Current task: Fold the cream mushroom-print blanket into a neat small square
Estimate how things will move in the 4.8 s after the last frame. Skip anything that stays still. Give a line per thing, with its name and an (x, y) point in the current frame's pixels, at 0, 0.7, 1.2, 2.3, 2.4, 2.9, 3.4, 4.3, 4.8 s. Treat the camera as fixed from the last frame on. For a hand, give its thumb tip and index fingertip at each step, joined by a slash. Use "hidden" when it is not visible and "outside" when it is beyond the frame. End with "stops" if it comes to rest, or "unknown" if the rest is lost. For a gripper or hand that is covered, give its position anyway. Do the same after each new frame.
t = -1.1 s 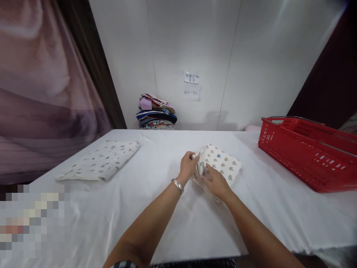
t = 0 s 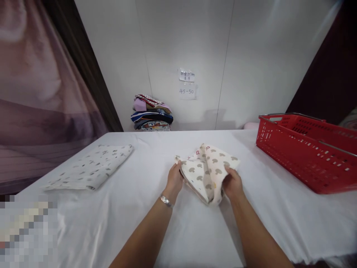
cream mushroom-print blanket: (208, 173) (243, 168) (243, 181) (189, 164) (195, 167) (197, 170) (205, 190) (207, 189) (214, 192)
left hand: (182, 160)/(186, 161) (209, 185)/(208, 177) (203, 188)/(206, 184) (129, 133)/(125, 136) (130, 151)/(125, 151) (190, 214)/(193, 202) (123, 162)/(128, 162) (152, 119)/(153, 122) (214, 194)/(221, 187)
right hand: (224, 167)/(221, 162) (286, 178)/(284, 169) (288, 197)/(289, 188) (254, 146)/(253, 146) (246, 154)/(248, 154) (241, 161)/(248, 153) unknown

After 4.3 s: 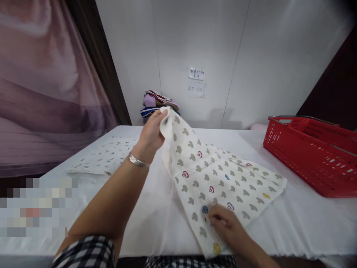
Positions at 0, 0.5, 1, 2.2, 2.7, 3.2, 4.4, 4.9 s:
cream mushroom-print blanket: (215, 182) (218, 187) (239, 167) (231, 176) (215, 153) (202, 163) hidden (202, 180)
left hand: (172, 113)/(172, 115) (223, 185)/(230, 179) (190, 177)/(192, 172) (182, 170)/(176, 163) (118, 150)/(115, 147) (160, 182)/(162, 174) unknown
right hand: (216, 213)/(213, 214) (254, 174)/(250, 169) (282, 117)/(277, 116) (254, 141)/(254, 144) unknown

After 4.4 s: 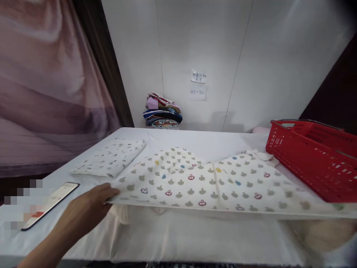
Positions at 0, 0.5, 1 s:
cream mushroom-print blanket: hidden (203, 184) (201, 146)

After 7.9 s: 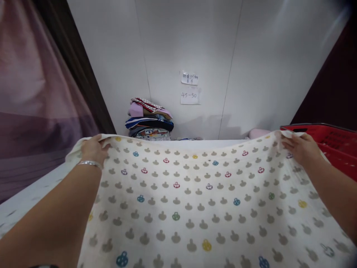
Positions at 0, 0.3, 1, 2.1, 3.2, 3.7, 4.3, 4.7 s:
cream mushroom-print blanket: (195, 201) (194, 194) (188, 205) (188, 205) (194, 217) (193, 215) (192, 213) (192, 211)
right hand: (291, 134)/(297, 137) (249, 149)/(252, 147) (308, 249)/(291, 227) (328, 246)/(308, 232) (227, 168)/(226, 168) (226, 159)/(225, 161) (227, 160)/(225, 160) (213, 163)/(212, 161)

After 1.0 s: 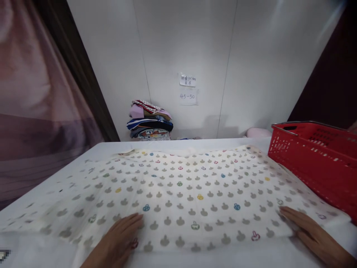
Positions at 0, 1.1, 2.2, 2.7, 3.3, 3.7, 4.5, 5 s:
cream mushroom-print blanket: (187, 197) (187, 197) (193, 210) (192, 208) (192, 207) (191, 205) stops
left hand: (129, 245)/(144, 226) (119, 236)/(129, 225) (174, 160)/(172, 162) (175, 159)/(174, 162) (176, 159)/(175, 161) (180, 161)/(179, 160) (181, 161)/(178, 161) (168, 159)/(165, 159)
right hand: (293, 232)/(280, 214) (307, 227)/(293, 217) (223, 164)/(222, 165) (223, 157)/(222, 158) (223, 157)/(222, 157) (211, 160)/(209, 158) (209, 159)/(208, 158) (207, 162)/(210, 159)

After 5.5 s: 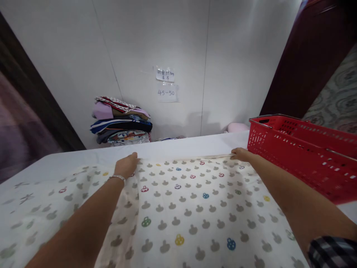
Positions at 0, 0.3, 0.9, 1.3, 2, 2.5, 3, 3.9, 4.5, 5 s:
cream mushroom-print blanket: (176, 212) (172, 227) outside outside outside outside outside outside outside outside
left hand: (138, 160)/(136, 160) (130, 173)/(130, 172) (236, 218)/(236, 221) (237, 241)/(234, 241) (237, 251)/(255, 240) (251, 229)/(251, 237) (255, 237)/(254, 236) (261, 254)/(268, 237) (259, 250)/(264, 230) (197, 199)/(197, 201)
right hand: (231, 158)/(232, 158) (237, 158)/(237, 156) (257, 219)/(246, 206) (269, 248)/(258, 238) outside/(259, 259) outside outside outside outside/(328, 255) outside/(354, 173)

